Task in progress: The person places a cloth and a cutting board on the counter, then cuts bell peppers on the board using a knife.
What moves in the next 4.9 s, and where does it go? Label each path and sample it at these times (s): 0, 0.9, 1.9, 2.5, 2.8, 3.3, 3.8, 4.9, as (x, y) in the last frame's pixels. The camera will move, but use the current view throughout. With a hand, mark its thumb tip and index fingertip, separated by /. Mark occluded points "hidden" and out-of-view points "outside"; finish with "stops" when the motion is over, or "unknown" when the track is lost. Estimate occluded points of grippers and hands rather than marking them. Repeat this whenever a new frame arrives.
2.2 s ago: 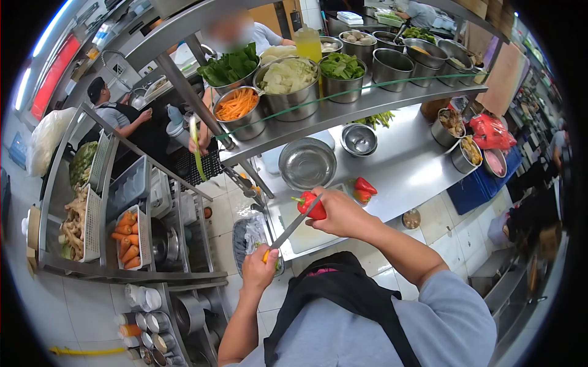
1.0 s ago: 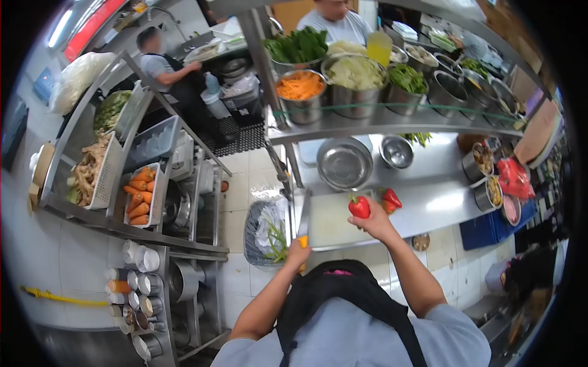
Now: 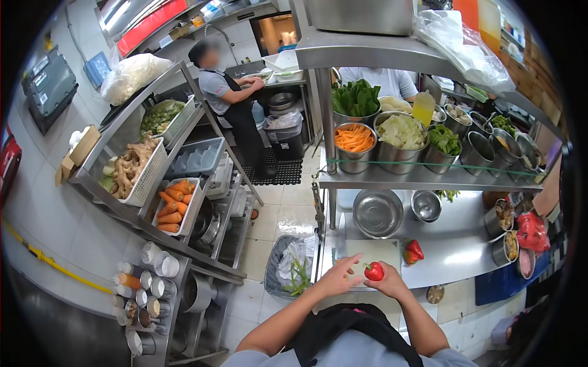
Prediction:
knife with yellow handle: (343, 257) (347, 287) (347, 287) (347, 287) (347, 287) (348, 248) (338, 262) (348, 271)
red bell pepper: (374, 272) (346, 269) (346, 265) (373, 257) (383, 252) (388, 251) stops
red bell pepper with long stem: (414, 249) (414, 249) (414, 249) (414, 249) (414, 249) (417, 245) (379, 251) (350, 263)
left hand: (361, 279)/(361, 256) (331, 270)/(336, 255) (335, 263)/(336, 256) (285, 278)/(278, 278) (306, 281)/(302, 281) (341, 276)/(335, 259) (320, 288)/(311, 289) (327, 287)/(308, 287)
right hand: (366, 282)/(373, 269) (337, 276)/(338, 266) (336, 281)/(339, 266) (361, 266)/(368, 256) (374, 260)/(383, 251) (412, 248)/(418, 241) (373, 257)/(370, 249) (347, 275)/(343, 273)

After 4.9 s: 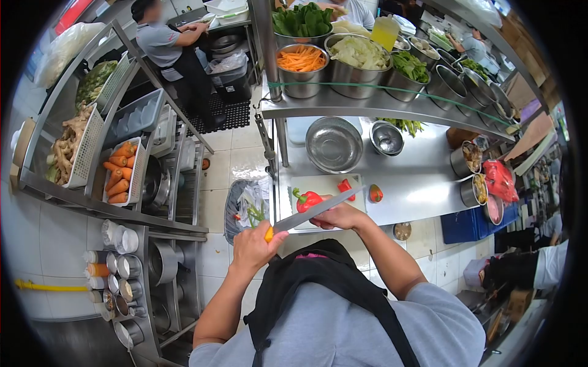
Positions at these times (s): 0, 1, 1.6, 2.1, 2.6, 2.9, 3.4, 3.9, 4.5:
knife with yellow handle: (308, 214) (307, 205) (305, 209) (304, 211) (303, 211) (309, 210) (303, 207) (302, 198) (296, 192)
red bell pepper with long stem: (310, 203) (315, 195) (324, 198) (326, 199) (328, 193) (332, 193) (329, 190) (331, 180) (353, 185)
left hand: (287, 233)/(266, 235) (285, 227)/(269, 229) (284, 228)/(267, 228) (283, 231)/(263, 230) (283, 231)/(263, 230) (286, 228)/(264, 225) (282, 225)/(262, 222) (282, 219)/(268, 222) (307, 212)/(304, 208)
right hand: (307, 216)/(303, 214) (309, 212)/(309, 197) (313, 217)/(317, 193) (314, 226)/(312, 199) (314, 220)/(318, 200) (320, 222)/(325, 208) (320, 221)/(322, 209) (319, 199)/(327, 171) (340, 197)/(352, 178)

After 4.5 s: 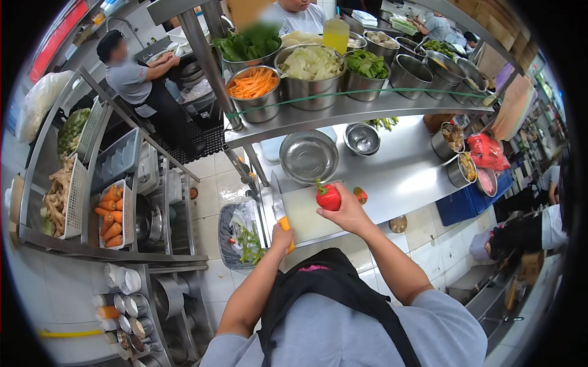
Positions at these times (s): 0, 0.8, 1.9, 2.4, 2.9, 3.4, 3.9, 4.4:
knife with yellow handle: (280, 209) (291, 206) (291, 206) (291, 206) (286, 205) (256, 249) (264, 209) (266, 210)
red bell pepper with long stem: (328, 197) (274, 223) (272, 228) (324, 215) (322, 210) stops
orange-green bell pepper: (360, 195) (360, 195) (360, 195) (360, 195) (359, 194) (344, 189) (266, 193) (263, 197)
left hand: (295, 227)/(292, 223) (266, 232)/(268, 210) (244, 227)/(249, 229) (295, 230)/(288, 224) (295, 229)/(281, 208) (259, 271)/(252, 267) (250, 242)/(241, 245) (251, 239)/(239, 244)
right hand: (318, 211)/(327, 189) (277, 233)/(272, 215) (265, 242)/(267, 224) (319, 226)/(325, 209) (348, 199)/(362, 186) (339, 195)/(346, 179) (260, 212)/(258, 191) (259, 216)/(258, 196)

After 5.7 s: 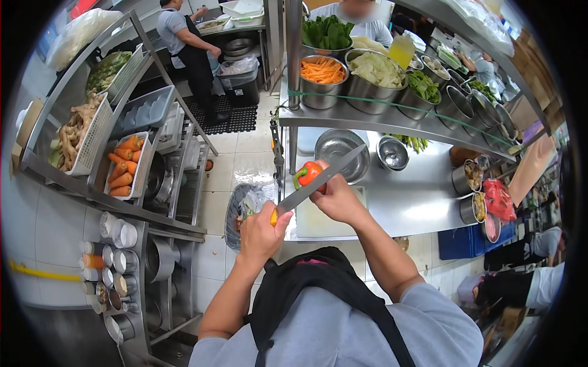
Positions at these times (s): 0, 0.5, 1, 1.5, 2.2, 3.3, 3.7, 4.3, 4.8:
knife with yellow handle: (312, 187) (317, 197) (314, 202) (312, 210) (305, 205) (300, 200) (291, 194) (291, 208) (312, 190)
orange-green bell pepper: (311, 175) (316, 185) (316, 189) (322, 197) (322, 189) (328, 185) (323, 179) (367, 191) (375, 192)
left hand: (288, 211)/(275, 216) (289, 216)/(268, 213) (284, 220)/(262, 216) (282, 227)/(261, 220) (281, 228)/(258, 220) (276, 218)/(255, 212) (269, 215)/(250, 213) (284, 232)/(269, 218) (316, 219)/(307, 194)
right hand: (309, 191)/(306, 176) (314, 211)/(306, 189) (308, 218)/(308, 201) (320, 228)/(316, 213) (310, 214)/(313, 201) (318, 215)/(321, 203) (313, 203)/(312, 189) (358, 198)/(371, 190) (364, 199)/(371, 190)

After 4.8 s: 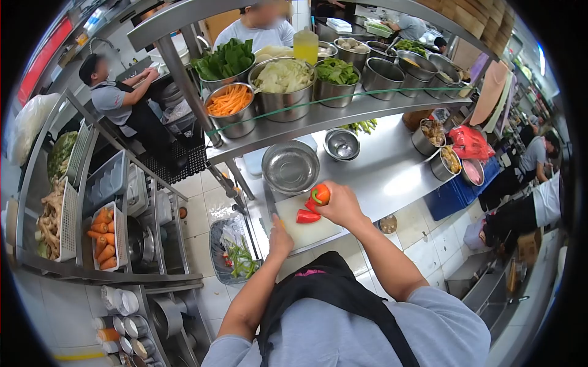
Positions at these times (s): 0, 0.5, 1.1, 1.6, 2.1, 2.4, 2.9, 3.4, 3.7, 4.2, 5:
knife with yellow handle: (273, 209) (270, 214) (264, 223) (264, 223) (254, 221) (241, 245) (242, 247) (253, 237) (250, 227) (263, 229) (273, 249)
red bell pepper with long stem: (307, 217) (307, 217) (307, 217) (307, 217) (307, 217) (307, 217) (307, 217) (307, 217) (307, 217) (307, 217) (294, 223)
orange-green bell pepper: (321, 195) (297, 222) (284, 216) (303, 206) (291, 232) (278, 224) (277, 224) (277, 223) (290, 211) (333, 191) (333, 192)
left hand: (286, 234)/(269, 214) (300, 233)/(300, 211) (250, 225)/(240, 205) (257, 253)/(247, 241) (269, 250)/(258, 235) (260, 268)/(259, 272) (265, 270)/(260, 268) (270, 261)/(267, 257) (266, 250)/(264, 248) (271, 261)/(266, 260) (284, 275)/(280, 276)
right hand: (314, 205)/(319, 192) (298, 230)/(297, 218) (270, 232)/(277, 216) (293, 220)/(297, 202) (288, 237)/(291, 220) (279, 230)/(278, 218) (280, 232)/(276, 220) (280, 231)/(276, 219) (288, 215)/(292, 202) (334, 185)/(341, 181) (299, 230)/(293, 214)

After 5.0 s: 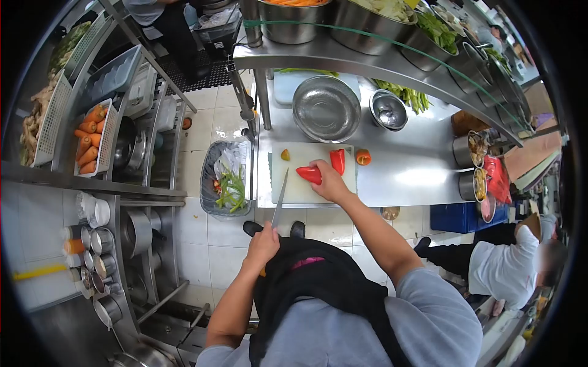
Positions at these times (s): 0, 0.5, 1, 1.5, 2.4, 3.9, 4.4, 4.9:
knife with yellow handle: (279, 204) (303, 190) (303, 186) (303, 176) (303, 179) (313, 186) (312, 191) hidden
red bell pepper: (337, 161) (337, 161) (337, 161) (330, 169) (317, 183) (322, 167) (332, 161) (332, 161)
red bell pepper with long stem: (310, 174) (312, 174) (312, 171) (321, 160) (333, 152) stops
small steel bowl: (389, 110) (389, 110) (389, 110) (389, 110) (389, 110) (389, 110) (389, 110) (406, 149)
left hand: (275, 229)/(270, 228) (283, 223)/(278, 220) (284, 220)/(281, 217) (288, 207)/(283, 205) (287, 205)/(283, 203) (289, 221)/(284, 214) (273, 234)/(268, 233) (257, 240)/(252, 237)
right hand: (311, 184)/(311, 163) (313, 183)/(313, 168) (313, 181)/(310, 166) (327, 167)/(330, 149) (317, 190)/(322, 176) (319, 171)/(321, 154) (399, 124)/(407, 126) (414, 166)/(413, 161)

